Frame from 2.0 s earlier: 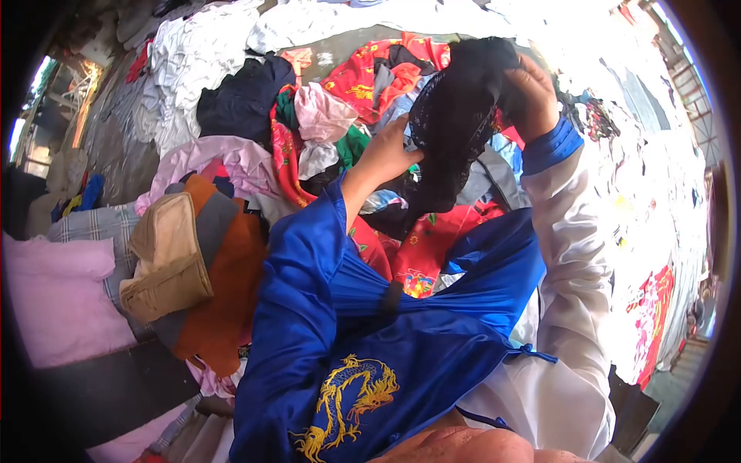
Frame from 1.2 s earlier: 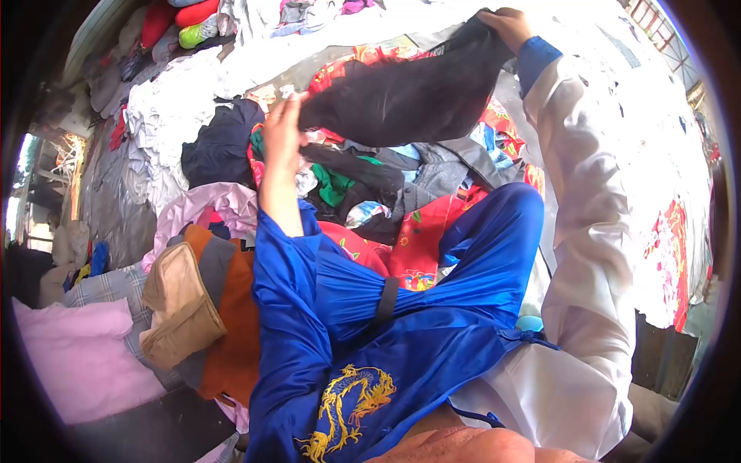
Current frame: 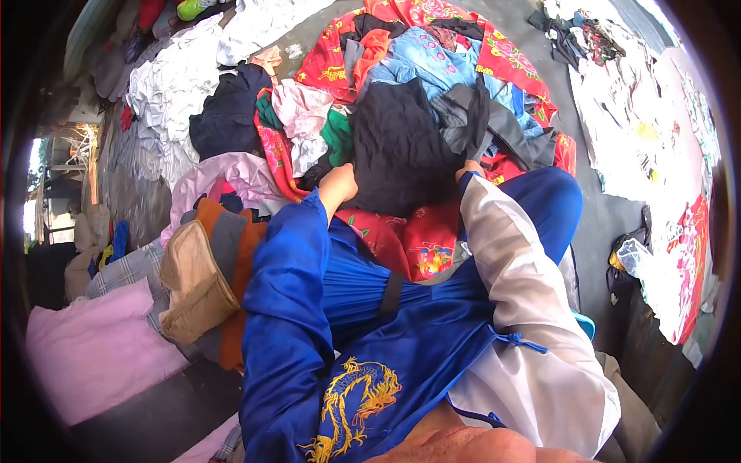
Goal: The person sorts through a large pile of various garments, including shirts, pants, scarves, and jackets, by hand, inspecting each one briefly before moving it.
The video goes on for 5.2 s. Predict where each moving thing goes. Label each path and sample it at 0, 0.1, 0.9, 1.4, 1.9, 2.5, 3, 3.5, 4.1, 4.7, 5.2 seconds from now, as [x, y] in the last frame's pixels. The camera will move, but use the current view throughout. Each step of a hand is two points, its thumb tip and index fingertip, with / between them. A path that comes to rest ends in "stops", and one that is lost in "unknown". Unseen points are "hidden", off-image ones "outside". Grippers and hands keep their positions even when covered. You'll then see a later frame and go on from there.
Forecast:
black lace garment: [399, 148] [400, 147] [600, 68] hidden hidden hidden hidden hidden hidden hidden hidden
gray knit garment: [452, 116] [452, 116] [452, 116] [452, 116] [368, 132] [352, 113] [386, 115] [407, 117] [246, 183] [331, 124] hidden
left hand: [349, 181]/[350, 175] [366, 183]/[369, 173] [440, 236]/[449, 218] [368, 153]/[360, 130] [354, 151]/[344, 134] [408, 165]/[376, 90] unknown
right hand: [462, 172]/[465, 165] [447, 167]/[449, 160] [629, 95]/[631, 95] [462, 138]/[462, 136] [438, 137]/[440, 131] [419, 26]/[418, 7] unknown

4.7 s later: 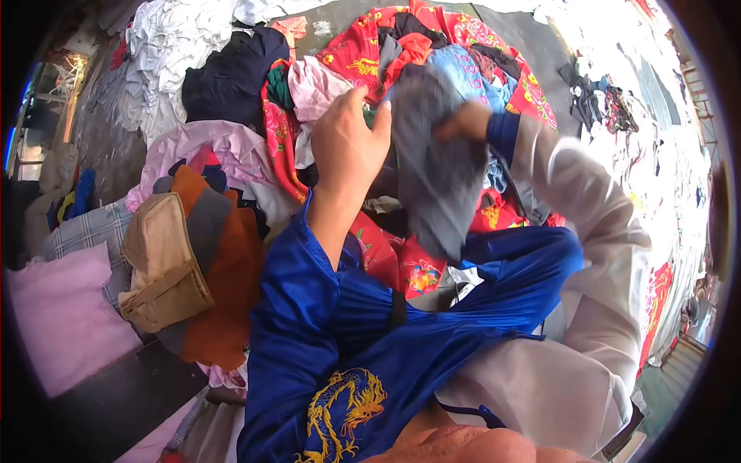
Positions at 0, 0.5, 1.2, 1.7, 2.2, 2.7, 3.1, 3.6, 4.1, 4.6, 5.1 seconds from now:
gray knit garment: [438, 162] hidden hidden hidden hidden outside stops
small dark cloth: [425, 87] [425, 87] [552, 50] hidden hidden hidden hidden hidden hidden hidden hidden
green printed shirt: [369, 117] [369, 117] [369, 117] [369, 117] [405, 127] [472, 157] [446, 168] [453, 124] [395, 150] [435, 203] [593, 124]
left hand: [385, 106]/[364, 94] [383, 108]/[368, 97] [405, 127]/[390, 116] [400, 114]/[384, 105] [383, 127]/[367, 116] [422, 158]/[426, 148] [402, 104]/[398, 97] [354, 93]/[355, 83] [324, 107]/[325, 99] [447, 278]/[474, 268] [435, 194]/[433, 156]
right hand: [445, 147]/[438, 126] [438, 65]/[442, 58] [596, 61]/[600, 58] [474, 137]/[474, 137] [427, 118]/[433, 115] [575, 117]/[570, 115] [549, 195]/[532, 169] [585, 110]/[587, 103] [567, 128]/[565, 120] [429, 254]/[422, 244] [674, 185]/[674, 183]

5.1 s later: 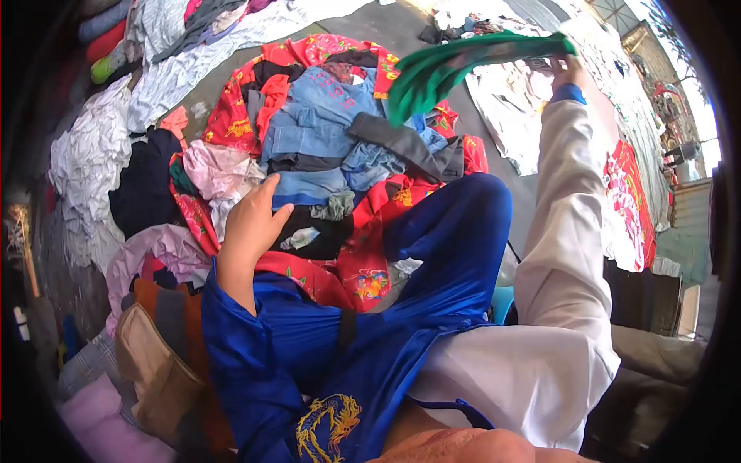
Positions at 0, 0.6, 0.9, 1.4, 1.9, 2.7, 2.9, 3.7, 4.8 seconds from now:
green printed shirt: [463, 64] [548, 46] stops
small blue denim pants: [342, 176] [342, 176] [332, 174] [291, 131] [308, 181] [296, 141] [297, 129] [327, 144] [291, 158]
left hand: [288, 207]/[274, 177] [270, 188]/[255, 169] [265, 189]/[251, 171] [301, 183]/[273, 149] [297, 162]/[291, 120] [227, 158]/[230, 139] [260, 165]/[261, 138] [269, 162]/[256, 156] [268, 157]/[286, 143]
right hand: [558, 60]/[558, 57] [370, 157]/[371, 153] [366, 164]/[366, 160] [344, 49]/[340, 45] outside [383, 89]/[372, 76] [367, 112]/[345, 103] [360, 119]/[355, 105] [302, 191]/[312, 184]

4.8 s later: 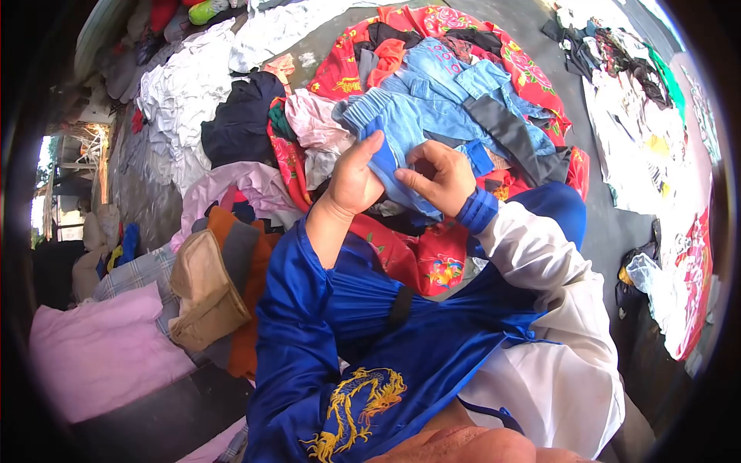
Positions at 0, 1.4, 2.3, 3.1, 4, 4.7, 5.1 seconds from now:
small blue denim pants: [399, 137] [430, 166] [428, 160] [662, 81] hidden hidden hidden
dark gray ribbed garment: [440, 145] [440, 145] [440, 145] [440, 145] [391, 118] [246, 193] [362, 176]
left hand: [375, 129]/[397, 118] [386, 138]/[401, 135] [389, 141]/[394, 125] [359, 121]/[348, 105] [352, 122]/[341, 110] [409, 134]/[391, 99] [400, 156]/[400, 136]
right hand: [404, 171]/[416, 165] [424, 225]/[424, 209] [414, 179]/[417, 159] [611, 72]/[610, 67] [419, 91]/[425, 87] unknown

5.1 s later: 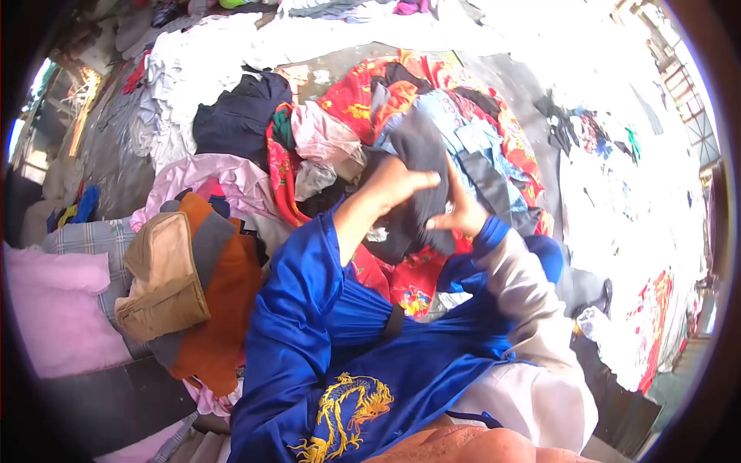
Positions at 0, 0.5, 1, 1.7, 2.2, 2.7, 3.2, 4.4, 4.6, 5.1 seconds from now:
dark gray ribbed garment: [411, 185] [401, 267] hidden hidden hidden hidden hidden hidden hidden hidden
olive green floral scarf: [425, 200] [425, 200] [425, 200] [429, 195] [448, 145] [512, 155] [433, 130] [419, 165] [422, 157] [450, 116]
left hand: [439, 178]/[436, 163] [383, 152]/[364, 149] [350, 124]/[335, 118] [358, 134]/[345, 126] [418, 174]/[416, 132] [453, 160]/[468, 151] [340, 97]/[337, 82] [342, 191]/[347, 190] [318, 164]/[324, 159] [271, 55]/[275, 42]
right hand: [428, 228]/[449, 153] [420, 252]/[415, 249] [424, 17]/[427, 10] [410, 217]/[415, 216] [460, 135]/[461, 139] [635, 20]/[621, 10] [551, 81]/[549, 71] [492, 223]/[497, 213] [496, 196]/[506, 197] [582, 113]/[583, 109]

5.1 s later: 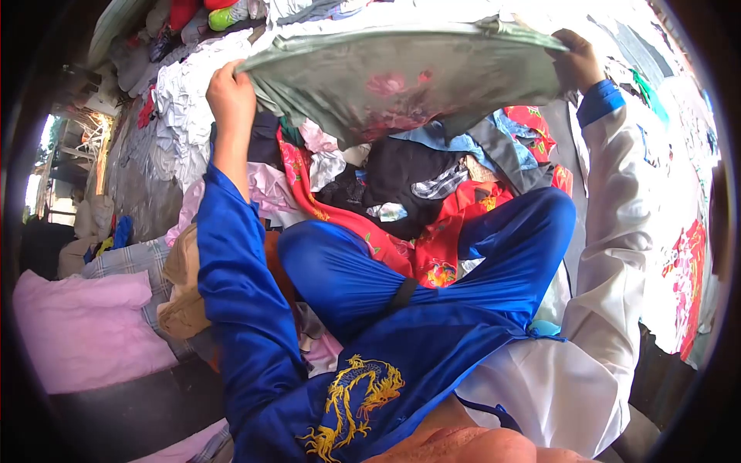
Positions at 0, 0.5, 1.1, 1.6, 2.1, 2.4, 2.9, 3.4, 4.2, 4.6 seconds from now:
olive green floral scarf: [399, 81] [433, 20] [529, 9] [518, 31] [575, 33] [599, 42] [623, 55] [665, 104] [696, 156] [685, 157]
left hand: [240, 72]/[241, 62] outside unknown

